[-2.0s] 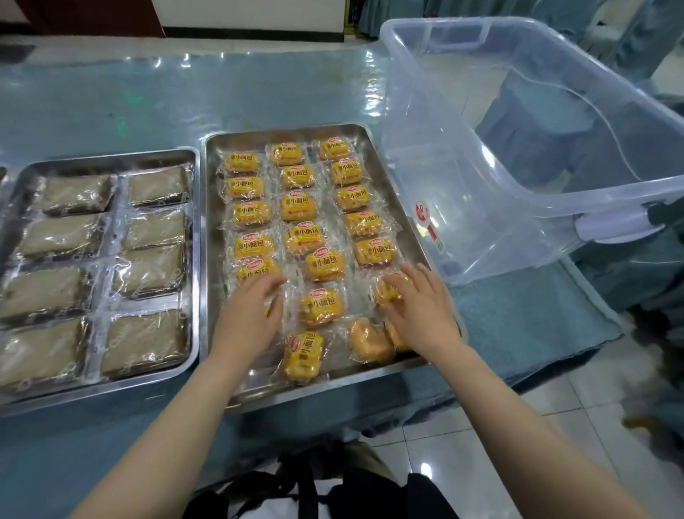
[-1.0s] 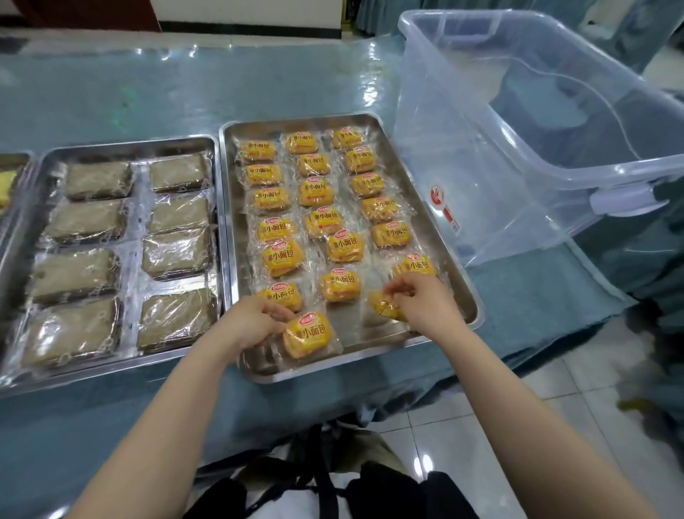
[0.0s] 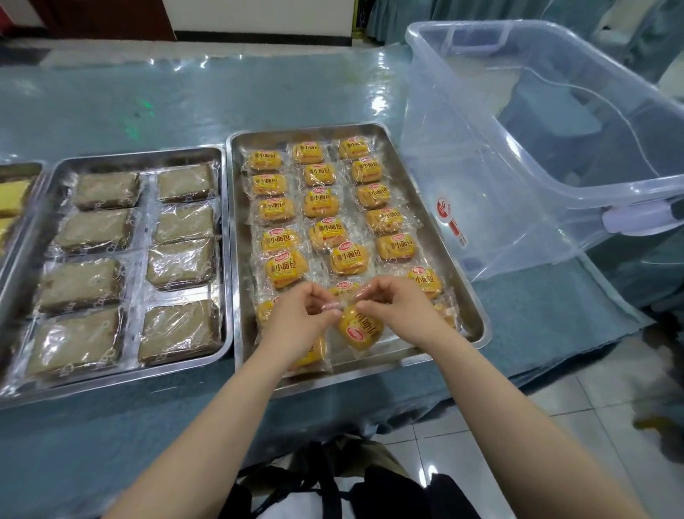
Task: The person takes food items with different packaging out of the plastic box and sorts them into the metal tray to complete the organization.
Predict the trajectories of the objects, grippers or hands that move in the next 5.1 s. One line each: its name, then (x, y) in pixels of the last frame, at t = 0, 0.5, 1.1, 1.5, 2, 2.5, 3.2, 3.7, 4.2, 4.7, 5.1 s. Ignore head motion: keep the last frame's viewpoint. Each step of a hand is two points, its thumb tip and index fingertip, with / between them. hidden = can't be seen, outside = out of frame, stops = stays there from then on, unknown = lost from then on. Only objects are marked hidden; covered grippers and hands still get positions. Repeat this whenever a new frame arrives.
yellow wrapped mini bread: (444, 315) (444, 315) (444, 315) (430, 316) (422, 303) (407, 303) (407, 298) (420, 317) stops
left hand: (341, 309)/(333, 298) (327, 344)/(301, 287) (325, 347)/(303, 288) (326, 321)/(299, 278) (361, 305)/(363, 277) (371, 299)/(375, 301) (388, 307)/(388, 299) (369, 322)/(361, 286) (372, 332)/(366, 274) (377, 331)/(369, 278) (330, 314)/(301, 266)
right hand: (354, 303)/(357, 299) (371, 317)/(388, 284) (345, 326)/(338, 300) (415, 325)/(436, 302) (439, 304)/(425, 290) (424, 292)/(420, 272) (406, 296)/(425, 264) (424, 310)/(446, 277) (397, 291)/(397, 258) (397, 295)/(394, 270) (354, 303)/(345, 271)

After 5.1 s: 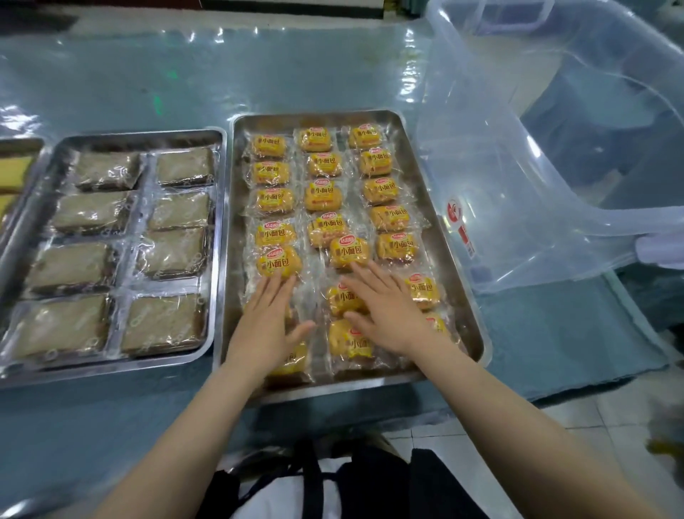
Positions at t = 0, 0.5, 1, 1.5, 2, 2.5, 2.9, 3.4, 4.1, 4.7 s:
left hand: (317, 320)/(291, 267) (302, 337)/(277, 290) (299, 338)/(255, 290) (297, 331)/(254, 286) (322, 282)/(302, 235) (319, 290)/(303, 254) (302, 242)/(290, 213) (309, 216)/(288, 184) (299, 219)/(280, 186) (287, 159)/(274, 126)
right hand: (344, 310)/(339, 274) (327, 324)/(327, 284) (296, 317)/(266, 291) (302, 305)/(280, 282) (330, 274)/(323, 241) (330, 270)/(323, 244) (318, 241)/(313, 213) (315, 207)/(311, 180) (325, 209)/(321, 187) (318, 150)/(314, 130)

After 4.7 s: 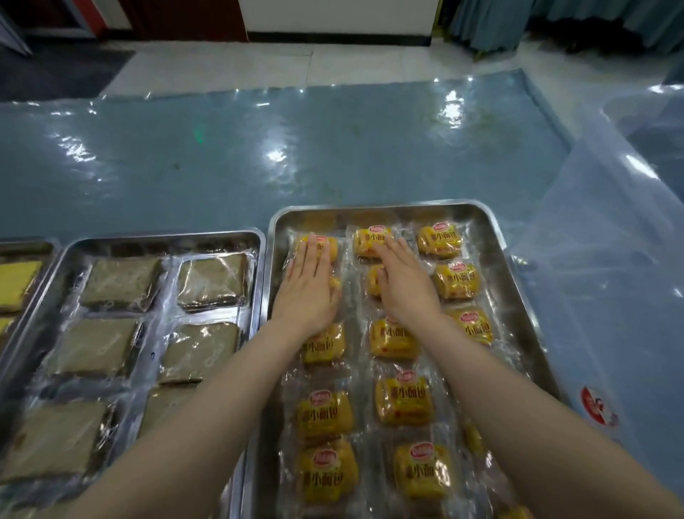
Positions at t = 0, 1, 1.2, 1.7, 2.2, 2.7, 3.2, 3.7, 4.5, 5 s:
left hand: (338, 280)/(323, 236) (375, 269)/(357, 227) (406, 277)/(379, 227) (409, 287)/(382, 236) (405, 324)/(380, 267) (419, 377)/(406, 325) (349, 391)/(319, 337) (337, 415)/(328, 360) (367, 478)/(352, 404) (369, 513)/(347, 436)
right hand: (379, 267)/(375, 237) (446, 250)/(444, 219) (432, 251)/(434, 223) (438, 253)/(436, 221) (457, 301)/(450, 264) (443, 357)/(454, 315) (385, 383)/(386, 338) (402, 404)/(390, 366) (459, 422)/(467, 376) (463, 446)/(476, 393)

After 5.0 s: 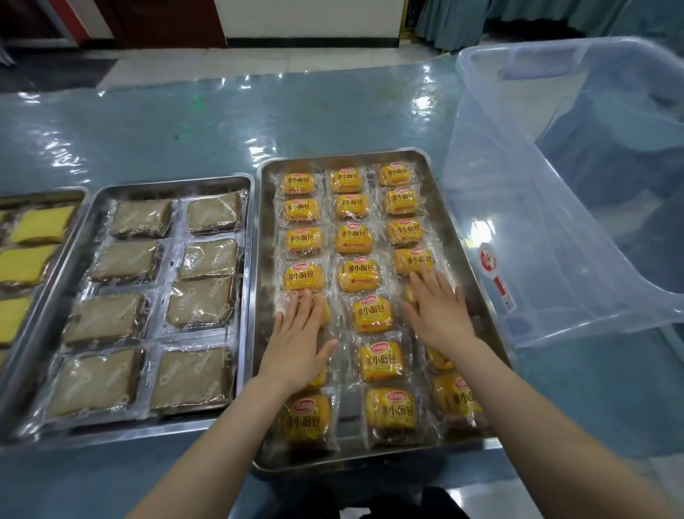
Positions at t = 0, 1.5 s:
left hand: (336, 337)/(320, 291) (343, 415)/(315, 345)
right hand: (402, 298)/(413, 268) (370, 391)/(369, 339)

